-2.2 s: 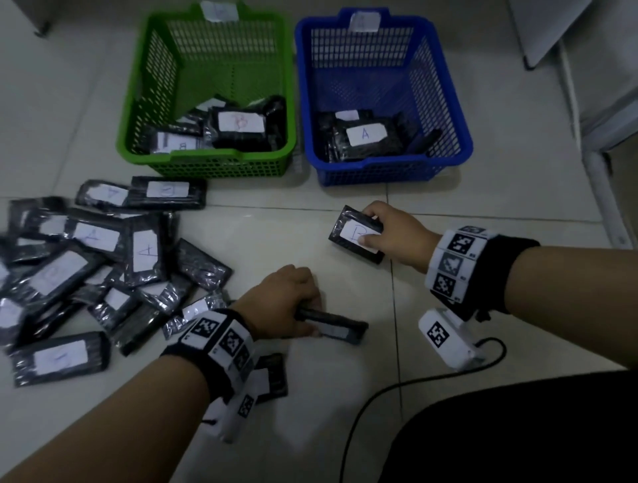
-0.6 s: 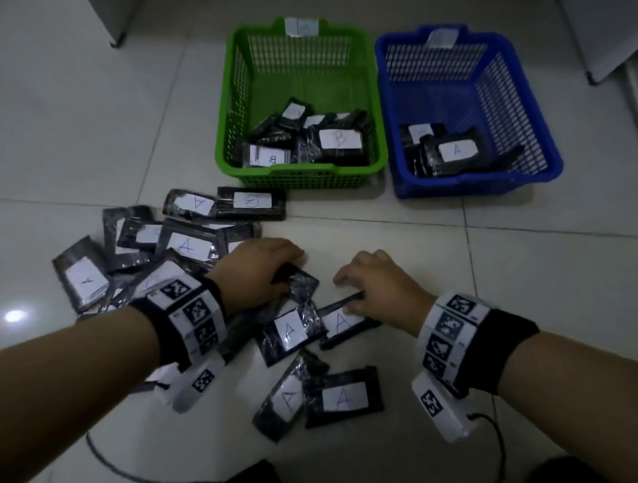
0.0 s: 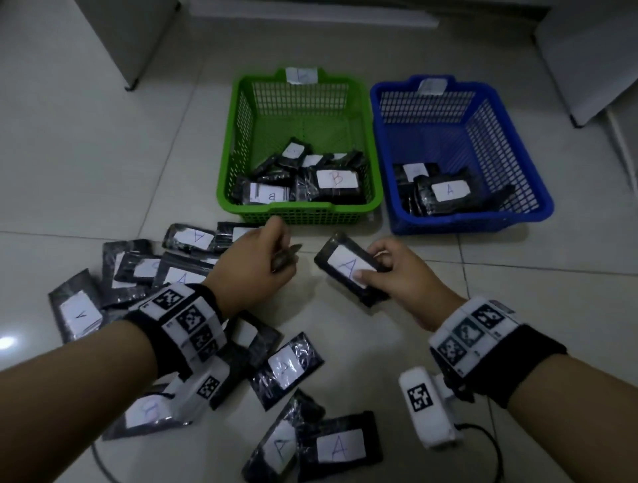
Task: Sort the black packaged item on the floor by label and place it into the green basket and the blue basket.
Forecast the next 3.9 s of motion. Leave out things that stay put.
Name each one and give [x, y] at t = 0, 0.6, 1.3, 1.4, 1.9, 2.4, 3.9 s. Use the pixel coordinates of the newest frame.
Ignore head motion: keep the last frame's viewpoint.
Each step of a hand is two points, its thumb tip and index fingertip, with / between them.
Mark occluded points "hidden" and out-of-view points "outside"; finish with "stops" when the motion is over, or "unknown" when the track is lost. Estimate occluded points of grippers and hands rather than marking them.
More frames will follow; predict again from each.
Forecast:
black packet labelled A: [351, 269] [352, 205] hidden hidden hidden hidden hidden
black packet labelled B: [285, 258] [295, 208] [286, 169] stops
shiny black packet labelled A: [286, 368] [286, 368] [286, 368] [286, 368] [283, 371] [322, 289] hidden
black packet with white label: [249, 337] [249, 337] [249, 337] [249, 337] [253, 340] [273, 282] hidden
left hand: [296, 266]/[284, 247] [291, 210]/[279, 185] [277, 191]/[278, 175] [278, 215]/[285, 204] [226, 370]/[257, 323] [273, 269]/[265, 276] [408, 166]/[414, 159]
right hand: [354, 275]/[367, 259] [365, 214]/[373, 199] [416, 191]/[430, 173] [410, 210]/[420, 185] [299, 373]/[288, 338] [337, 284]/[337, 275] [463, 189]/[460, 170]

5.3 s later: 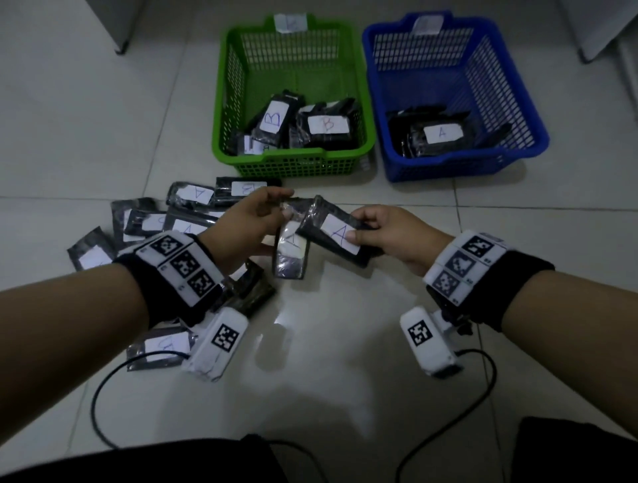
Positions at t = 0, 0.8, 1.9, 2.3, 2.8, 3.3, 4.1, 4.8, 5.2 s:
narrow black packet labelled A: [291, 244] [399, 89] hidden hidden hidden hidden hidden hidden hidden
wide black packet labelled A: [337, 231] [461, 94] hidden hidden hidden hidden hidden hidden hidden
large black packet labelled A: [187, 225] hidden [182, 226] [180, 217] [175, 170] [284, 78] hidden hidden hidden
small black packet labelled A: hidden hidden [214, 215] [236, 228] [243, 187] [361, 86] [422, 98] hidden hidden
black packet labelled A: [235, 261] [235, 261] [235, 261] [235, 261] [235, 261] [235, 261] [235, 261] [234, 247] [235, 221]
black packet labelled B: [156, 261] [156, 261] [156, 261] [156, 261] [156, 261] hidden hidden [169, 263] [169, 249]
left hand: [293, 208]/[294, 191] [405, 91]/[402, 76] [180, 246]/[175, 211] [174, 214]/[176, 206] [150, 157]/[145, 150] [261, 94]/[246, 70] [365, 99]/[373, 84] [196, 286]/[188, 238] [184, 238]/[184, 210]
right hand: [346, 235]/[342, 224] [469, 106]/[465, 92] [231, 230]/[225, 209] [240, 239]/[244, 216] [257, 181]/[259, 173] [385, 92]/[385, 80] [427, 110]/[424, 93] [226, 265]/[241, 238] [233, 222]/[242, 213]

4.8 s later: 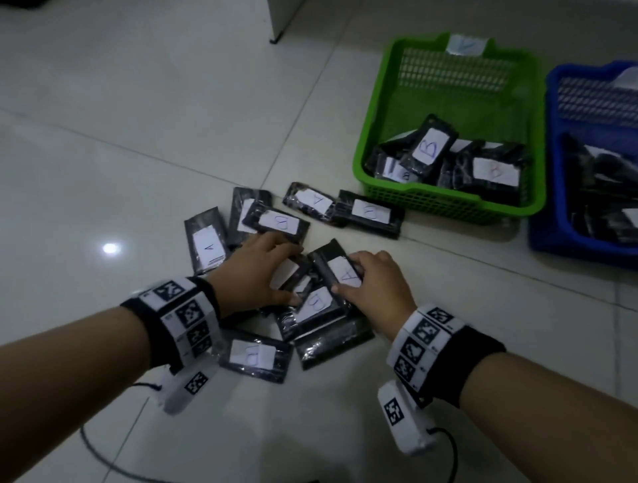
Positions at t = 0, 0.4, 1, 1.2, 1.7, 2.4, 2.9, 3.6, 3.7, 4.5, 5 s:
black packet labelled A: [339, 269] [353, 245] [474, 148] [568, 125] [617, 152] stops
black packet labelled B: [286, 274] [297, 263] [400, 141] [485, 111] [476, 141] hidden hidden hidden hidden hidden hidden
small black packet labelled B: [304, 286] [304, 286] [304, 286] [304, 286] [304, 286] [304, 286] [310, 265] [408, 136] [419, 139] hidden hidden
black packet labelled B: [312, 309] [312, 309] [312, 309] [312, 309] [312, 309] [312, 309] [318, 299] [477, 119] [472, 125] hidden hidden
black packet labelled B: [370, 212] [370, 212] [370, 212] [370, 212] [370, 212] [370, 212] [370, 212] [370, 212] [370, 212] [351, 210] [356, 236]
black packet labelled B: [277, 222] [277, 222] [277, 222] [277, 222] [277, 222] [277, 222] [277, 222] hidden hidden [285, 222] [296, 229]
left hand: [299, 303]/[300, 247] [304, 251]/[311, 221] [422, 132]/[399, 102] [495, 108]/[490, 72] [487, 141]/[472, 135] [290, 257]/[296, 237] [307, 282]/[301, 256] [399, 154]/[396, 133] [406, 160]/[401, 136] [285, 226]/[287, 200] [301, 226]/[295, 224]
right hand: [331, 288]/[349, 261] [354, 247]/[363, 239] [495, 150]/[496, 143] [599, 129]/[594, 121] [615, 169]/[620, 155] [382, 274]/[366, 255] [333, 307]/[339, 279] [488, 132]/[498, 122] [484, 137]/[487, 125] [375, 229]/[354, 202] [359, 240]/[364, 225]

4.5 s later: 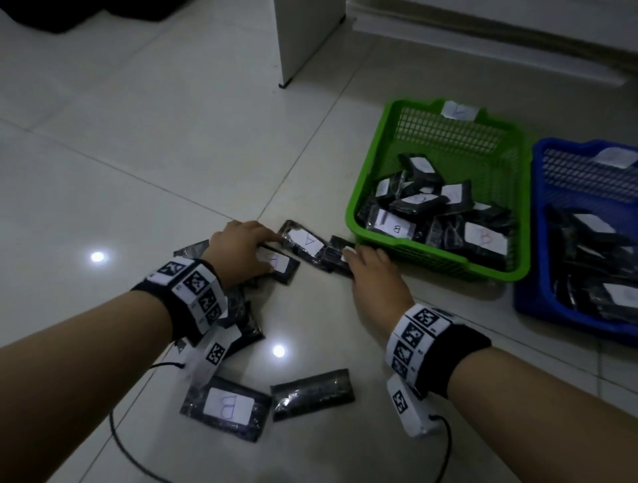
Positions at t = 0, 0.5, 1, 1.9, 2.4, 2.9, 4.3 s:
black packet labelled B: [341, 255] [343, 282] [466, 177] hidden hidden hidden hidden
black packet labelled B: [274, 262] [284, 271] [384, 188] [382, 199] stops
long shiny black packet: [312, 393] [312, 393] [312, 393] [300, 396] [300, 311] [361, 252] hidden
black packet labelled A: hidden hidden hidden [220, 310] [223, 296] [298, 244] [605, 223]
left hand: [273, 267]/[278, 240] [289, 270]/[283, 267] [377, 196]/[368, 167] [225, 333]/[221, 289] [236, 321]/[216, 278] [303, 251]/[292, 220] [569, 232]/[561, 215]
right hand: [363, 278]/[345, 249] [346, 289]/[352, 273] [465, 194]/[470, 162] [300, 411]/[296, 366] [295, 302]/[288, 314] [373, 239]/[361, 237] [586, 274]/[608, 257]

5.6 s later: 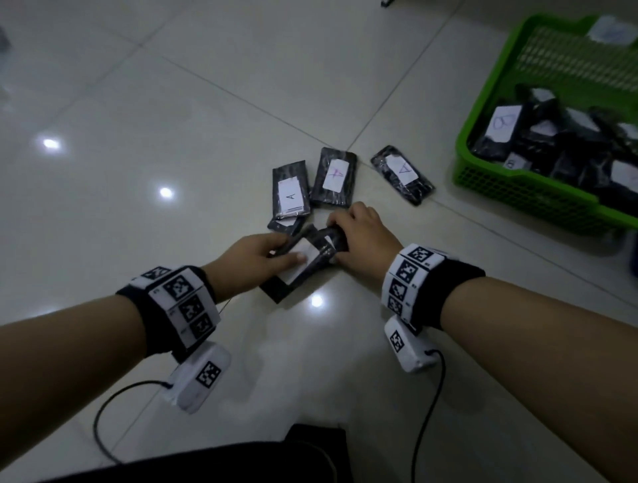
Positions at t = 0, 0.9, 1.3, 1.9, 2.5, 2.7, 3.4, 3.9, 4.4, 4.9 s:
narrow black packet labelled A: [403, 174] [403, 174] [403, 174] [403, 174] [394, 168] [398, 171] outside outside outside outside
black packet with pink A label: [335, 177] [335, 177] [335, 177] [338, 178] [342, 178] [348, 175] outside outside stops
wide black packet labelled B: [294, 264] [589, 57] [620, 120] [602, 121] stops
shiny black packet labelled A: [329, 242] outside outside hidden hidden hidden hidden hidden hidden hidden
left hand: [306, 258]/[296, 263] [612, 68]/[600, 31] outside/[626, 112] [482, 137]/[488, 124] [345, 185]/[329, 150] [353, 175]/[335, 152] outside/[631, 34] outside [620, 140]/[623, 139] [290, 175]/[279, 160]
right hand: [331, 260]/[330, 228] outside outside [635, 162]/outside [403, 190]/[408, 172] [405, 194]/[414, 173] outside outside outside [364, 202]/[365, 168]

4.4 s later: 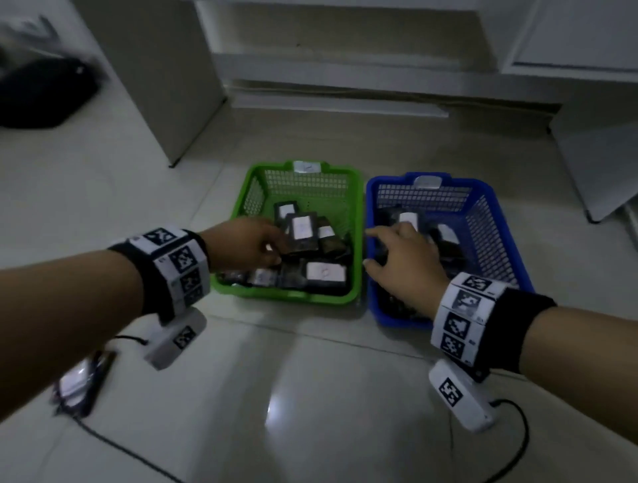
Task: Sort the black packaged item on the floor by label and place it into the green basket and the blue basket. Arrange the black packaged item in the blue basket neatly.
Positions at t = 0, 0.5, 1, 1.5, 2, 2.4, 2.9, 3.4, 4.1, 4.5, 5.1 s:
narrow black packet labelled A: [448, 236] [448, 236] [448, 236] [448, 236] [448, 236] [448, 236] [448, 236] [448, 236] [446, 235] [443, 234] [452, 224]
black packet with pink A label: [407, 222] [407, 222] [407, 222] [407, 222] [407, 222] [407, 222] hidden hidden [406, 209] [410, 214] [414, 217]
wide black packet labelled A: [78, 380] [78, 380] [53, 358] [63, 337] [216, 199] [388, 211] [425, 239] [428, 244] stops
black packet labelled A: [92, 393] [92, 393] [81, 382] [111, 354] [306, 246] [458, 214] [453, 268] [467, 243] stops
left hand: [277, 260]/[286, 255] [49, 359]/[44, 344] [60, 366]/[57, 362] [66, 343]/[77, 336] [209, 208]/[218, 205] [377, 216]/[372, 224] [415, 239]/[401, 235] [413, 193]/[411, 197] [413, 207]/[397, 200] [432, 220]/[404, 210] [431, 222]/[399, 222]
right hand: [364, 261]/[368, 232] [113, 367]/[121, 328] [78, 396]/[106, 345] [134, 341]/[134, 320] [311, 230]/[305, 215] [452, 194]/[439, 196] [460, 238]/[458, 244] [455, 218]/[448, 223] [448, 233]/[451, 224] [441, 245]/[444, 246] [463, 218]/[458, 207]

